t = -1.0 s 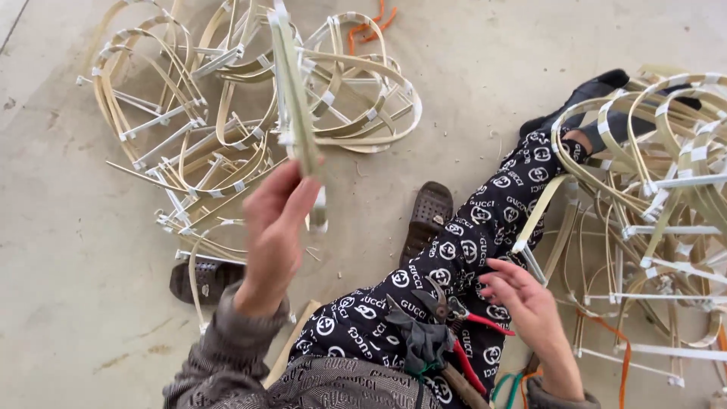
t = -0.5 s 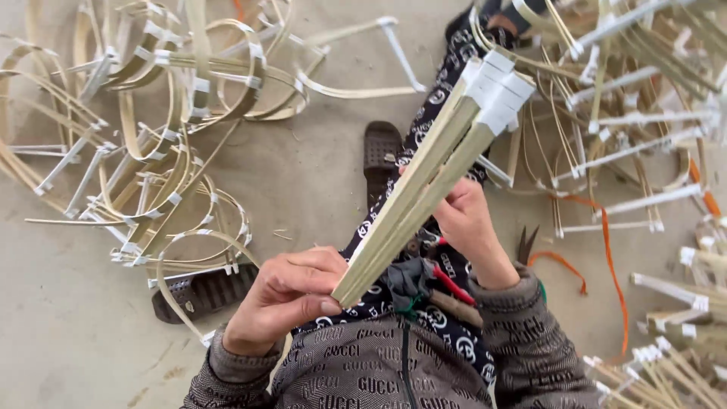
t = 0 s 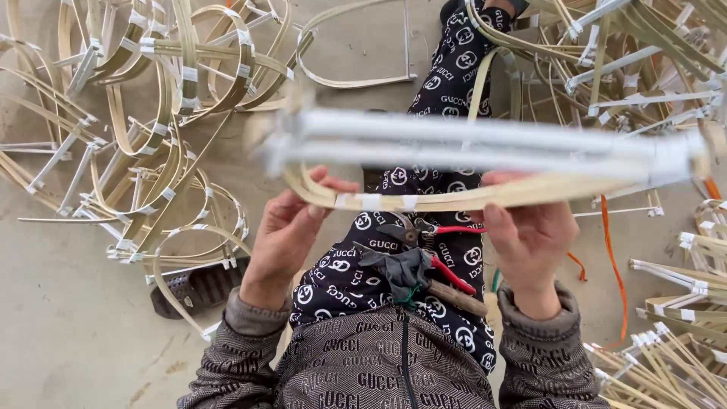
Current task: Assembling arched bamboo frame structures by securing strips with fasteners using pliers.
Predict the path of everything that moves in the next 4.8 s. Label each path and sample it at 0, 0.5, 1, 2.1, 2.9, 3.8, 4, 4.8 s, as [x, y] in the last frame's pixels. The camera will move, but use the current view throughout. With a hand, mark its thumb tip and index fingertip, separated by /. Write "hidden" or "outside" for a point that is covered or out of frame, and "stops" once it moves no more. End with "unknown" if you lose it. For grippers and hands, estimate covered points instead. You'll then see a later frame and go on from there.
arched bamboo frame with double white crossbars: [471, 161] [389, 178] [383, 224] [364, 333] [371, 340] [355, 335] [359, 337] [357, 263]
red-handled pruning shears: [429, 243] [429, 243] [429, 243] [574, 241] [440, 263] [462, 245] [436, 256] [450, 233]
left hand: [319, 207]/[328, 181] [314, 179]/[319, 135] [351, 148]/[354, 121] [395, 248]/[412, 228] [397, 253]/[414, 232] [388, 246]/[405, 229] [388, 250]/[406, 229] [338, 193]/[348, 167]
right hand: [492, 201]/[500, 179] [456, 268]/[475, 242] [382, 339]/[381, 307] [507, 230]/[530, 199] [444, 279]/[444, 220] [443, 257]/[450, 221] [436, 277]/[437, 219] [432, 256]/[431, 226]

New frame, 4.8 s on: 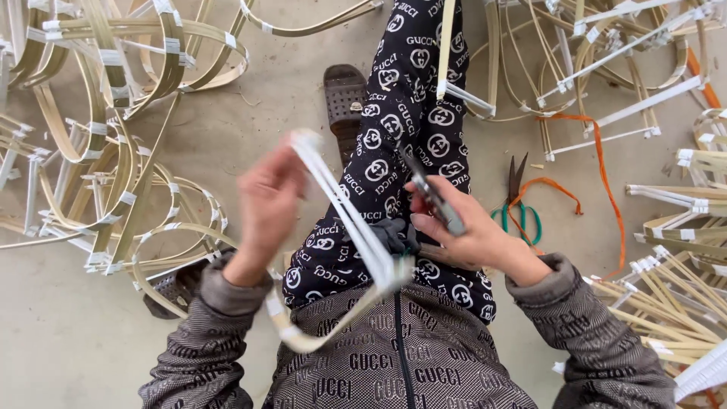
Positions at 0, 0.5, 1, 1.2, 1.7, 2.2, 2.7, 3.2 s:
arched bamboo frame with double white crossbars: [335, 244] [367, 276] [354, 318] [363, 322] [364, 327] [283, 189] [363, 143] hidden
red-handled pruning shears: [434, 199] [445, 186] [435, 218] [436, 229] [432, 238] [409, 176] stops
left hand: [305, 173]/[310, 143] [317, 282]/[344, 235] [381, 214]/[394, 196] [379, 224]/[394, 206] [383, 237]/[401, 219] [307, 122]/[313, 111] [283, 106]/[263, 68] [289, 58]/[277, 25]
right hand: [417, 226]/[413, 193] [407, 214]/[401, 176] [428, 235]/[424, 189] [437, 251]/[426, 187] [432, 244]/[429, 213] [399, 213]/[409, 138] [428, 229]/[424, 200] [555, 82]/[553, 46]

